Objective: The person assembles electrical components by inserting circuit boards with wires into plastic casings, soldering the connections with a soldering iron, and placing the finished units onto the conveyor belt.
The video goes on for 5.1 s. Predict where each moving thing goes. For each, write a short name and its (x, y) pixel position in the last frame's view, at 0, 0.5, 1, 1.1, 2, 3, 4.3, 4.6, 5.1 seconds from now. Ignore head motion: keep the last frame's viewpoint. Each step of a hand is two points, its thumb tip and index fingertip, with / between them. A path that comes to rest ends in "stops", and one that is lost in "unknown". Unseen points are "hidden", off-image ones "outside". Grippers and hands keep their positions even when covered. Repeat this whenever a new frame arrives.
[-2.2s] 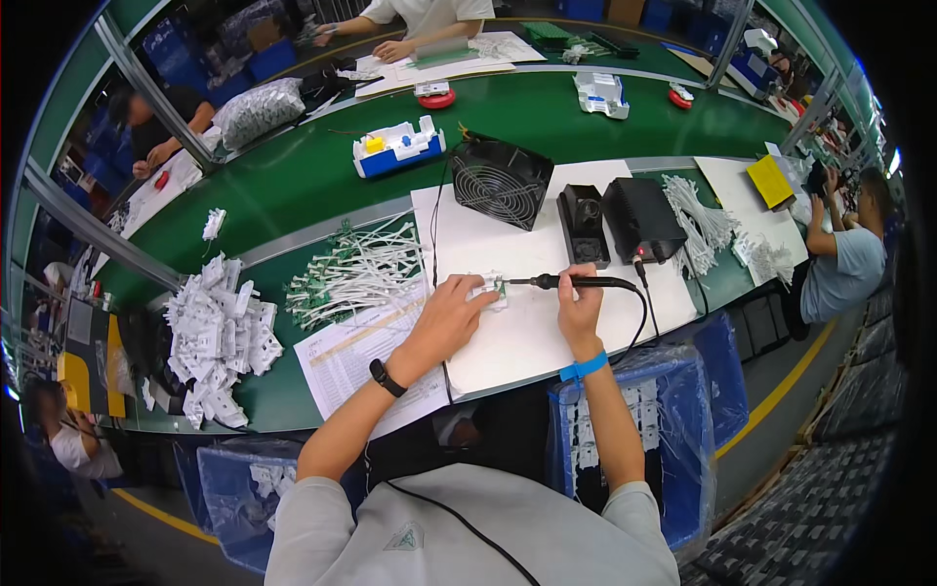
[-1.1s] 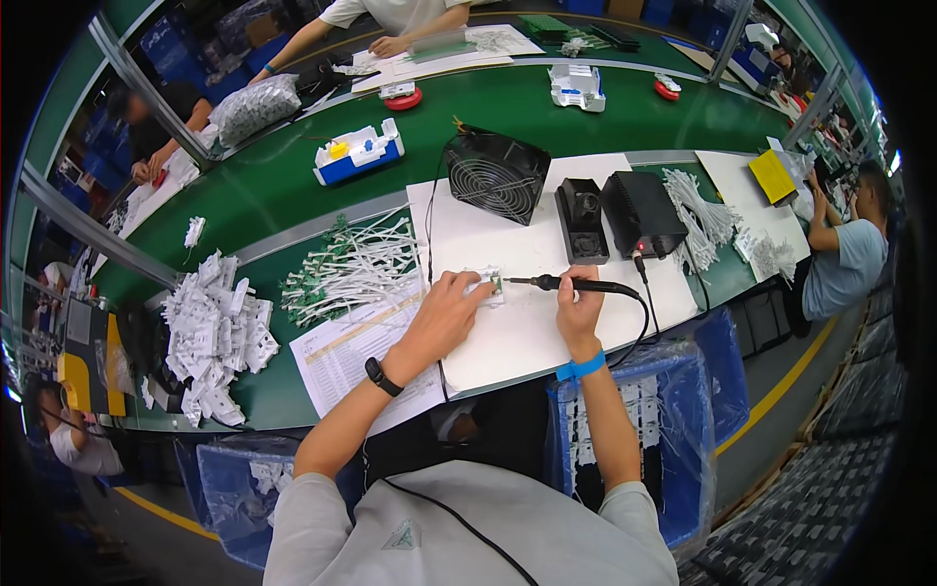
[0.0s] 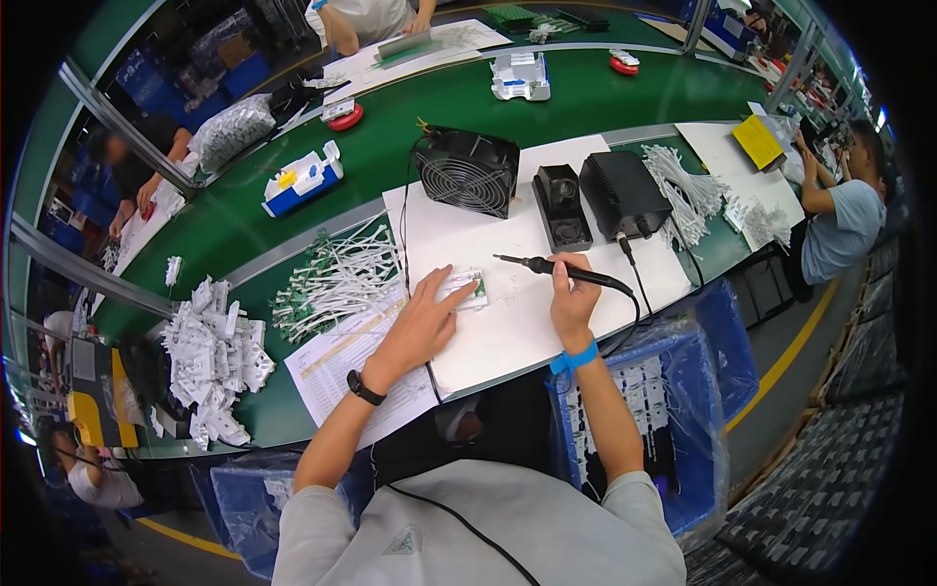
black soldering iron: (559, 270) (551, 259) (529, 272) (527, 271) (544, 272) (547, 276) (572, 189) (582, 201) (582, 201)
white plastic casing with wired board: (467, 289) (471, 284) (463, 284) (463, 284) (463, 280) (461, 277) (173, 275) stops
left hand: (454, 315)/(472, 286) (491, 305)/(486, 275) (490, 309)/(483, 282) (490, 309)/(483, 282) (490, 309)/(483, 282) (489, 310)/(483, 281) (303, 245)/(288, 222) (261, 329)/(240, 302) (242, 336)/(233, 335)
right hand: (552, 261)/(552, 257) (548, 249)/(551, 249) (526, 260)/(529, 262) (523, 261)/(528, 262) (545, 260)/(546, 265) (549, 264)/(550, 268) (577, 193)/(582, 184) (476, 268)/(479, 257) (330, 262)/(327, 255)

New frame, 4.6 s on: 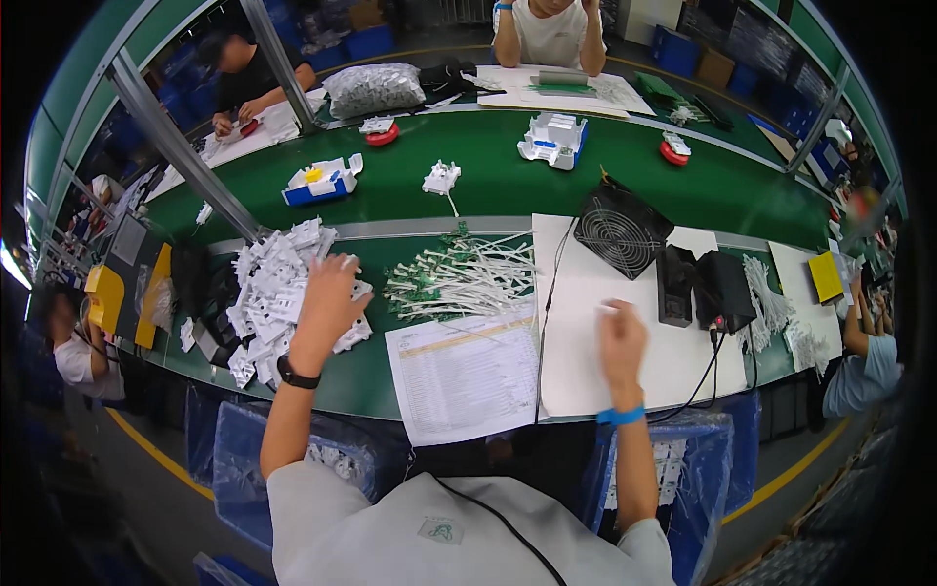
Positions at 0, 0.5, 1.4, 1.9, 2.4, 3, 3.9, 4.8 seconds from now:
black soldering iron: (697, 286) (697, 286) (697, 286) (697, 286) (697, 286) (697, 286) (715, 293) (662, 337)
white plastic casing: hidden hidden (343, 253) (398, 276) (423, 299) (492, 270) (590, 346) (591, 325)
green circuit board with white wire: hidden hidden (478, 215) (424, 270) (445, 289) (511, 273) (604, 342) (603, 323)
left hand: (369, 295)/(355, 260) (335, 293)/(325, 288) (339, 264)/(326, 253) (401, 287)/(392, 276) (423, 305)/(415, 296) (506, 268)/(497, 265) (594, 347)/(591, 323) (578, 343)/(598, 331)
right hand: (602, 314)/(606, 306) (465, 259)/(464, 251) (481, 219)/(471, 214) (430, 275)/(433, 270) (453, 287)/(452, 286) (537, 298)/(530, 289) (712, 283)/(713, 283) (656, 325)/(655, 331)

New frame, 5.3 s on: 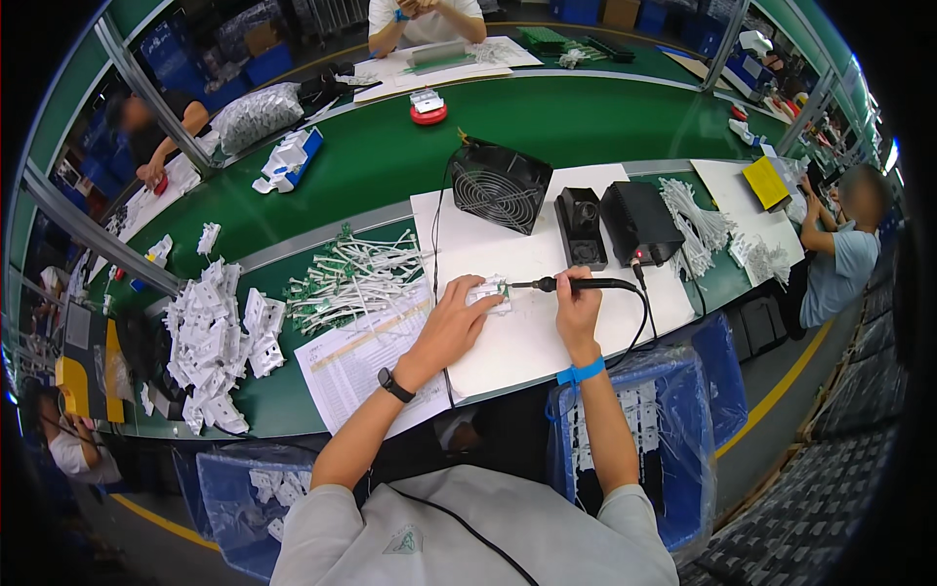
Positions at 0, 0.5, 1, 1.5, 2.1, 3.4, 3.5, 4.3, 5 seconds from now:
green circuit board with white wire: (502, 289) (503, 290) (504, 290) (504, 285) (502, 286) (512, 268) stops

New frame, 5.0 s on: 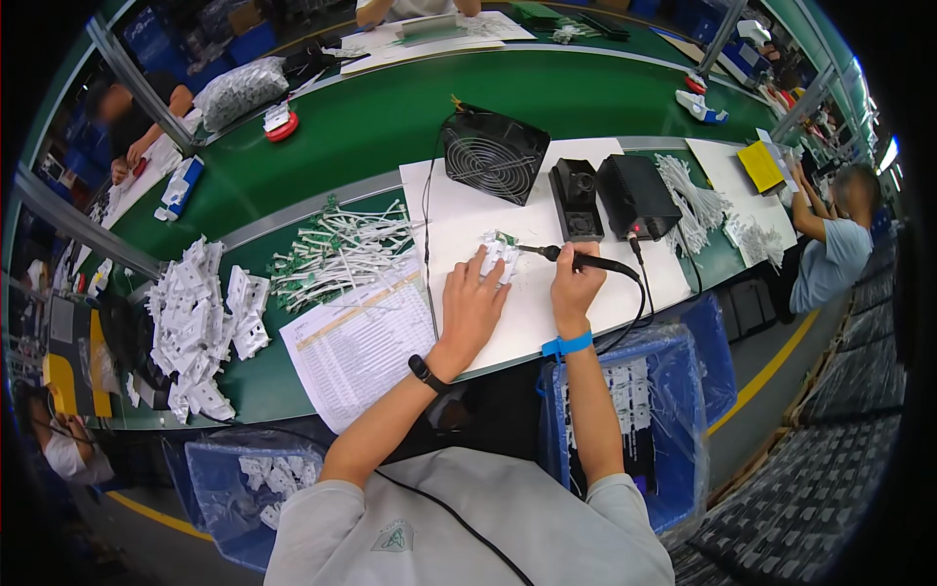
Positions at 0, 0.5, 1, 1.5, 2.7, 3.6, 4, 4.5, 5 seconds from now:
black soldering iron: (570, 256) (566, 258) (625, 226) (601, 184) stops
white plastic casing: (499, 255) (498, 253) (496, 252) (495, 252) (185, 204) stops
white plastic casing: hidden hidden hidden hidden hidden (218, 269) (300, 323) (335, 350) (386, 284)
green circuit board with white wire: hidden hidden hidden hidden hidden (363, 256) (306, 299) (352, 326) (405, 280)
left hand: (502, 286)/(498, 261) (502, 286)/(498, 261) (502, 287)/(498, 262) (502, 288)/(499, 263) (268, 252)/(248, 244) (181, 246)/(213, 232) (274, 253)/(337, 276) (336, 278)/(391, 317) (406, 284)/(401, 282)
right hand: (561, 242)/(564, 251) (558, 244)/(561, 252) (620, 213)/(620, 220) (586, 176)/(590, 180) (341, 239)/(350, 232) (353, 264)/(357, 256) (321, 297)/(322, 284) (357, 316)/(361, 299) (423, 286)/(428, 271)

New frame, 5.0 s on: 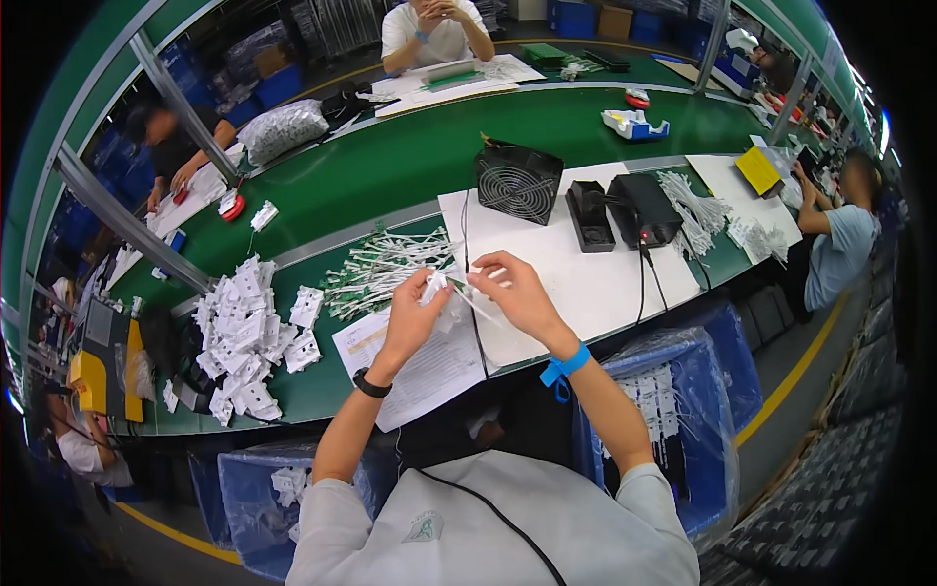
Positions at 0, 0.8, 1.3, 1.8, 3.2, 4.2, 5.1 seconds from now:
black soldering iron: (615, 204) (614, 206) (629, 231) (598, 259) (595, 266) (603, 260) (585, 255)
white plastic casing: (435, 289) (532, 296) (531, 278) (533, 270) (530, 259) (530, 253) (530, 260)
green circuit board with white wire: (452, 284) (537, 290) (537, 279) (538, 275) (532, 270) (530, 262) (533, 250)
left hand: (453, 288)/(448, 287) (529, 296)/(522, 274) (524, 282)/(521, 261) (523, 302)/(534, 283) (512, 293)/(531, 269) (516, 286)/(526, 262) (535, 292)/(527, 266)
right hand: (468, 286)/(471, 276) (593, 211)/(603, 209) (624, 225)/(620, 219) (590, 249)/(591, 257) (586, 261)/(591, 268) (594, 254)/(597, 259) (577, 246)/(581, 250)

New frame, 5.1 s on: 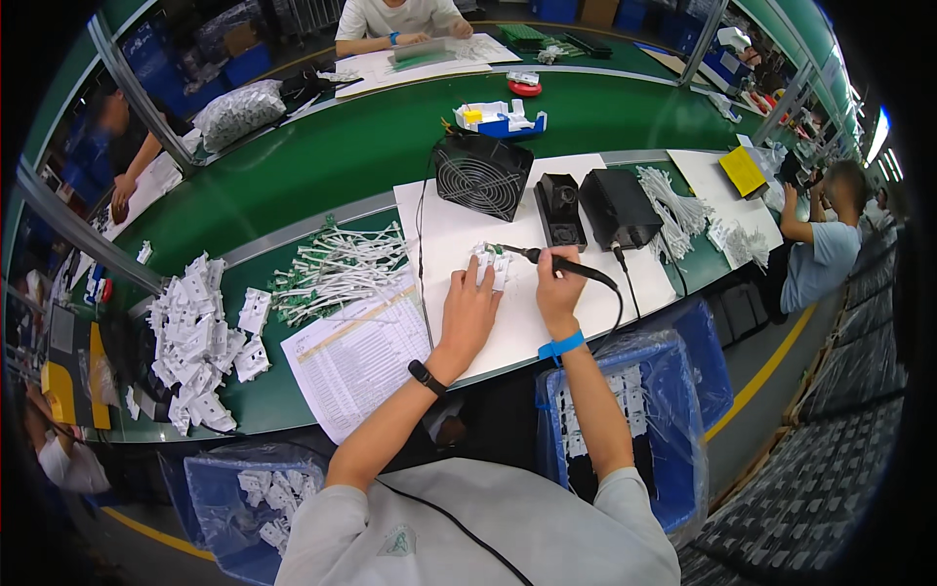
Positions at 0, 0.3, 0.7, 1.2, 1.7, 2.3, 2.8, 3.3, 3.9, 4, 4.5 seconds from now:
black soldering iron: (552, 261) (540, 256) (537, 255) (555, 260) (551, 260) (557, 260) (597, 204) (578, 195) stops
white plastic casing: (490, 265) (489, 265) (490, 265) (490, 266) (489, 265) (490, 264) (443, 248) (295, 175) (269, 201) stops
green circuit board with white wire: (495, 249) (493, 250) (494, 250) (496, 251) (496, 250) (497, 249) (453, 231) hidden hidden hidden hidden
left hand: (496, 295)/(488, 266) (499, 296)/(488, 270) (500, 296)/(488, 270) (501, 297)/(489, 271) (497, 298)/(488, 271) (498, 298)/(488, 271) (448, 286)/(435, 255) (304, 180)/(292, 179) (253, 286)/(233, 272) (253, 302)/(237, 286) (275, 314)/(251, 289)
right hand: (544, 248)/(548, 251) (528, 246)/(534, 252) (525, 248)/(530, 253) (551, 250)/(552, 257) (546, 250)/(548, 257) (553, 251)/(556, 258) (590, 192)/(592, 198) (563, 195)/(574, 190) (348, 235)/(351, 232) (330, 210)/(336, 207) (339, 191)/(342, 193)

